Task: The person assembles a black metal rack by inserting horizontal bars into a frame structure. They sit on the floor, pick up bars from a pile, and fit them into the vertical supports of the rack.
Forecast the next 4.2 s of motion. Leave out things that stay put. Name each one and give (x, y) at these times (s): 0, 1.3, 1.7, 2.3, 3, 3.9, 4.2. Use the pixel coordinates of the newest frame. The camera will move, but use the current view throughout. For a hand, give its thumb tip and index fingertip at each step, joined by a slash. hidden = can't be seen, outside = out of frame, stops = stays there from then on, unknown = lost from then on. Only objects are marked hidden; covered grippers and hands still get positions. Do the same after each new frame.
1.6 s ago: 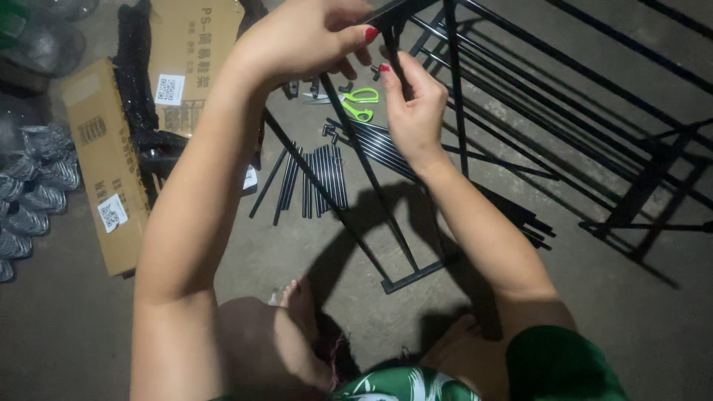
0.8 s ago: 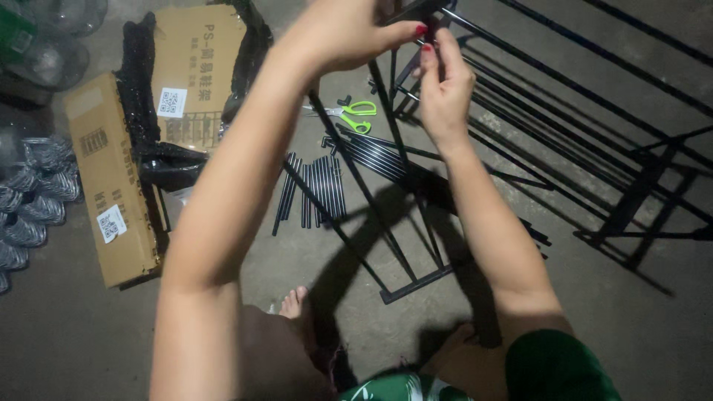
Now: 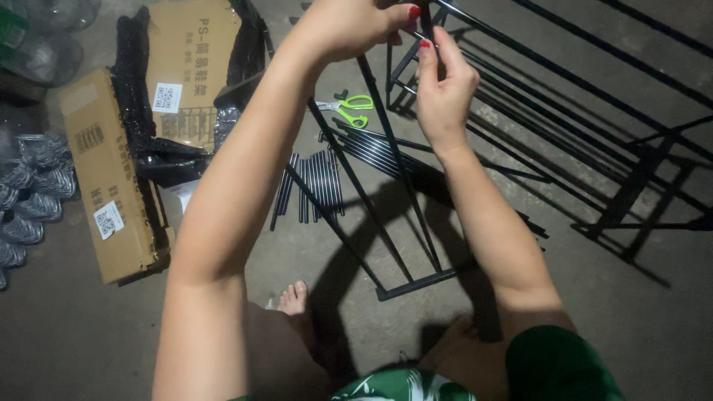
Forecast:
black four-bar shelf panel: (368, 147) (366, 162) (375, 187) (403, 230) (402, 246) (413, 252) (400, 210)
left hand: (412, 11)/(415, 9) (395, 31)/(406, 12) (380, 51)/(395, 27) (336, 106)/(356, 124) (320, 122)/(328, 164) (329, 155)/(349, 188) (296, 129)/(300, 162)
right hand: (424, 48)/(429, 23) (409, 54)/(412, 37) (396, 63)/(395, 48) (391, 107)/(390, 97) (364, 194)/(361, 196) (366, 213)/(374, 213) (465, 201)/(456, 190)

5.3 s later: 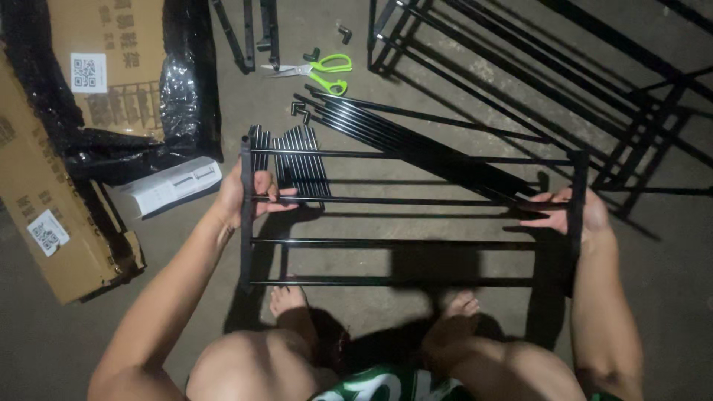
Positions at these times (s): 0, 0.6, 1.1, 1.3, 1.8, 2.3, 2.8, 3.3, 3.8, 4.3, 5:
black four-bar shelf panel: (412, 219) (425, 201) (433, 182) (443, 188) (430, 204) (432, 203) (409, 168) (394, 167) (396, 169) (462, 184) outside
left hand: (239, 151)/(258, 190) (257, 143)/(293, 167) (252, 155)/(265, 194) (248, 147)/(270, 194) (229, 162)/(263, 205) (234, 177)/(257, 209) (211, 150)/(263, 172) (190, 142)/(237, 154) (199, 135)/(227, 153) (161, 113)/(189, 114) outside
right hand: (576, 180)/(560, 200) (599, 161)/(575, 180) (622, 186)/(587, 197) (635, 188)/(600, 208) (624, 196)/(597, 215) (639, 208)/(615, 223) (619, 171)/(568, 182) (599, 168)/(556, 172) (609, 173)/(567, 179) outside outside

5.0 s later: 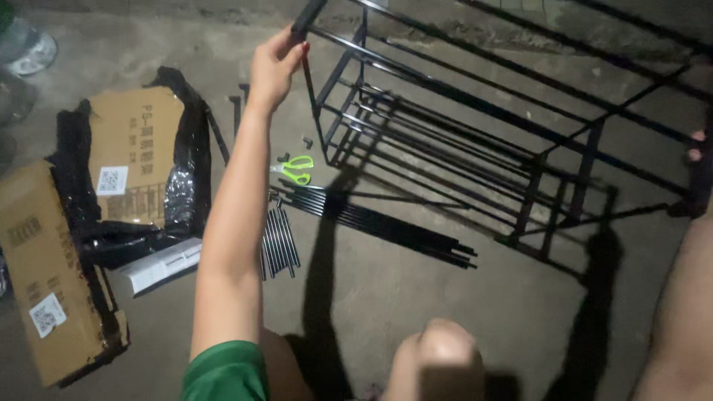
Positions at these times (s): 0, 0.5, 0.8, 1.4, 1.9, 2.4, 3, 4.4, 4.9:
black four-bar shelf panel: (513, 67) (517, 78) (515, 81) (545, 84) (537, 75) (531, 74) (540, 56) (510, 64) (514, 75)
left hand: (305, 45)/(299, 23) (333, 50)/(321, 32) (334, 54)/(325, 39) (344, 56)/(333, 35) (348, 61)/(337, 44) (344, 66)/(340, 55) (350, 79)/(352, 73) outside outside
right hand: outside/(705, 139) outside/(695, 120) (688, 112)/(686, 117) (356, 48)/(329, 18) (356, 45)/(335, 23) (361, 37)/(332, 19) outside outside outside

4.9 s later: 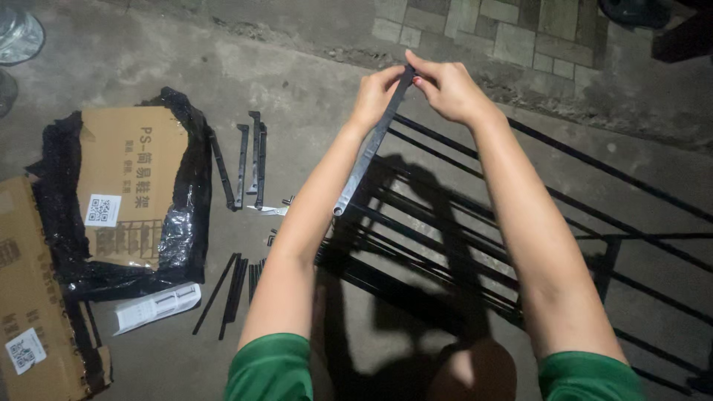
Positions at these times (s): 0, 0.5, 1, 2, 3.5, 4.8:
black four-bar shelf panel: (535, 228) (549, 226) (510, 204) (471, 182) (490, 187) (501, 194)
left hand: (404, 78)/(406, 66) (400, 93)/(412, 65) (527, 119)/(541, 93) (694, 213)/outside (691, 373)/(703, 372) (647, 368)/(660, 367)
right hand: (416, 79)/(407, 50) (423, 85)/(417, 45) outside (662, 220)/(652, 218) (607, 344)/(604, 345) (607, 347)/(606, 348)

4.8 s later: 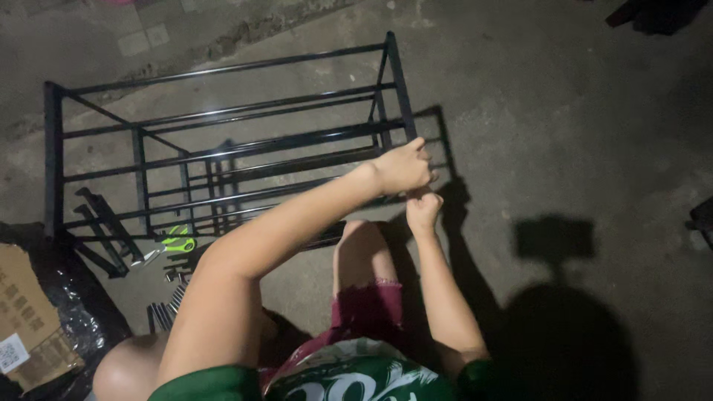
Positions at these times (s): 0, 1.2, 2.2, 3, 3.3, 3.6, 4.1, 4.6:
black four-bar shelf panel: (234, 134) (232, 145) (231, 147) (230, 129) (239, 152) (225, 154) (220, 154) (245, 141)
left hand: (414, 186)/(423, 179) (403, 172)/(421, 132) outside/(28, 240) (116, 140)/(99, 137) (326, 80)/(326, 50) (357, 68)/(362, 51) (361, 64)/(364, 54) (238, 62)/(246, 37)
right hand: (411, 187)/(412, 188) (432, 134)/(409, 135) (420, 150)/(406, 157) (407, 85)/(407, 86) (372, 34)/(368, 53) (370, 37)/(367, 58) (376, 50)/(374, 58) (377, 36)/(392, 37)

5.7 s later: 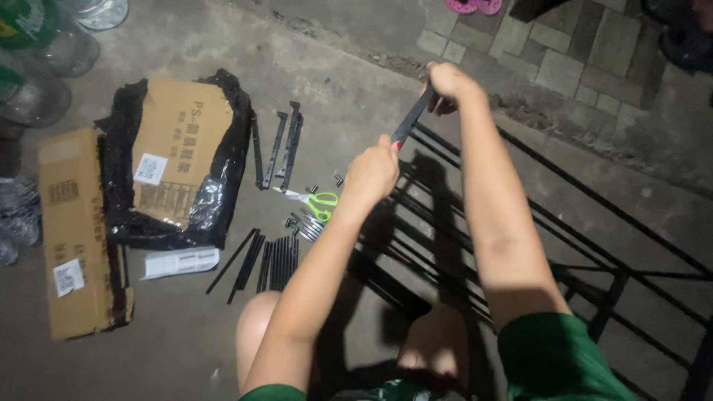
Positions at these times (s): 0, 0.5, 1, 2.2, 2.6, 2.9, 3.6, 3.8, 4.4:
black four-bar shelf panel: (557, 251) (552, 244) (540, 238) (486, 231) (501, 218) (499, 217) (517, 222) (507, 235) (496, 222)
black metal rack frame: (490, 273) (490, 273) (490, 273) (470, 262) (471, 262) (477, 260) (469, 249) (461, 260) (452, 262)
left hand: (395, 146)/(384, 150) (395, 141)/(384, 147) (396, 139)/(385, 140) (323, 142)/(328, 179) (323, 143)/(328, 145) (327, 152)/(327, 138) (353, 150)/(342, 153) (356, 141)/(346, 145) (335, 144)/(339, 141)
right hand: (431, 65)/(425, 97) (427, 65)/(429, 98) (497, 147)/(516, 119) (667, 372)/(623, 360) (696, 398)/(634, 370) (646, 358)/(629, 361) (655, 375)/(624, 364) (647, 390)/(619, 374) outside

